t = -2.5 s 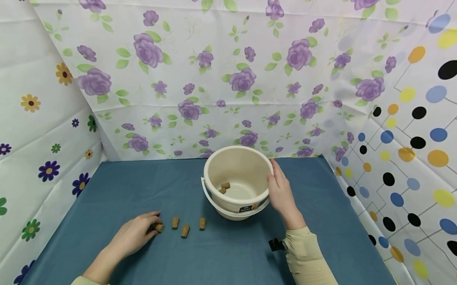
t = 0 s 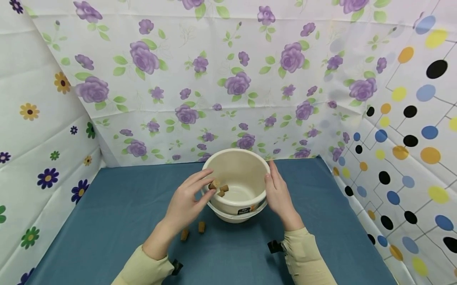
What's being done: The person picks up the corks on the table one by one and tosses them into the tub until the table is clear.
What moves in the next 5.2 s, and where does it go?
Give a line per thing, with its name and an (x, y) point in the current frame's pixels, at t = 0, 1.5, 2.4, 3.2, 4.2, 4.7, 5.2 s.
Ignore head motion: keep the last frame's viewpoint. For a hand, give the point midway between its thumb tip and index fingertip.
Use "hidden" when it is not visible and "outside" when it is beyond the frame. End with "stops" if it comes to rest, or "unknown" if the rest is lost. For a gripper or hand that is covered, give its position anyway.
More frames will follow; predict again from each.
brown cork: (214, 184) (254, 185) hidden (236, 187) stops
left hand: (214, 185) (253, 186) (247, 174) (243, 173) (218, 182) (193, 199) (168, 215)

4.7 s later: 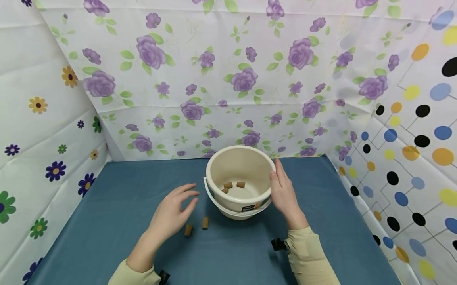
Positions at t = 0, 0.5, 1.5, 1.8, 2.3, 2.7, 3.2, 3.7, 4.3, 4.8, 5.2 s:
left hand: (198, 196) (173, 210) (175, 219) (176, 219) (179, 221) (181, 222) (182, 222) (181, 226) (180, 223) (180, 220) (180, 214)

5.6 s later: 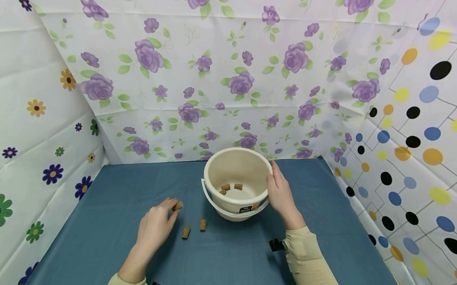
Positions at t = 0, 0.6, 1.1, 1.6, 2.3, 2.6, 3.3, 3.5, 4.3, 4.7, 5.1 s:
brown cork: (178, 207) (184, 197) (189, 189) (195, 183) (206, 180) (210, 180) (224, 178) (230, 178) (256, 182) hidden hidden
left hand: (180, 205) (186, 195) (190, 188) (196, 181) (207, 178) (211, 177) (224, 176) (230, 178) (256, 185) (257, 183) (256, 180)

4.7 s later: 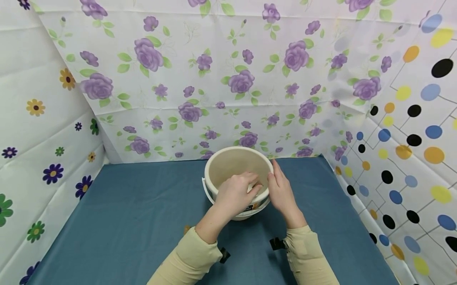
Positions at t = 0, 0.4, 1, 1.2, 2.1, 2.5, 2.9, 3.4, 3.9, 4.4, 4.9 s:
left hand: (258, 183) (257, 179) (249, 177) (246, 178) (211, 188) (199, 198) (188, 215) (184, 223) (185, 227) (187, 229) (189, 229)

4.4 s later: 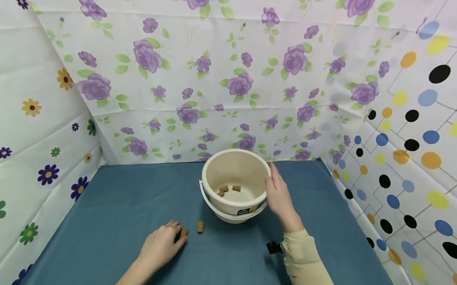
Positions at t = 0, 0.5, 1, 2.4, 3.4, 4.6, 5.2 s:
brown cork: (184, 234) (185, 233) (185, 232) (185, 232) (184, 229) (180, 215) (181, 204)
left hand: (184, 231) (186, 231) (185, 233) (182, 237) (182, 232) (179, 214) (180, 202)

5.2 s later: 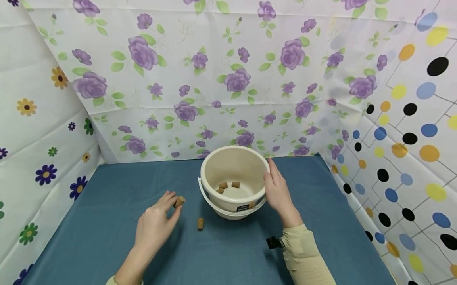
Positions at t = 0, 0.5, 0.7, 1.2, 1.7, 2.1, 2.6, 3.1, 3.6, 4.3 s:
brown cork: (179, 202) (186, 193) (190, 189) (201, 184) (212, 180) (219, 179) (223, 178) (239, 181) (249, 182) hidden
left hand: (179, 200) (186, 191) (190, 188) (202, 182) (212, 178) (218, 178) (223, 177) (239, 180) (248, 182) (246, 180)

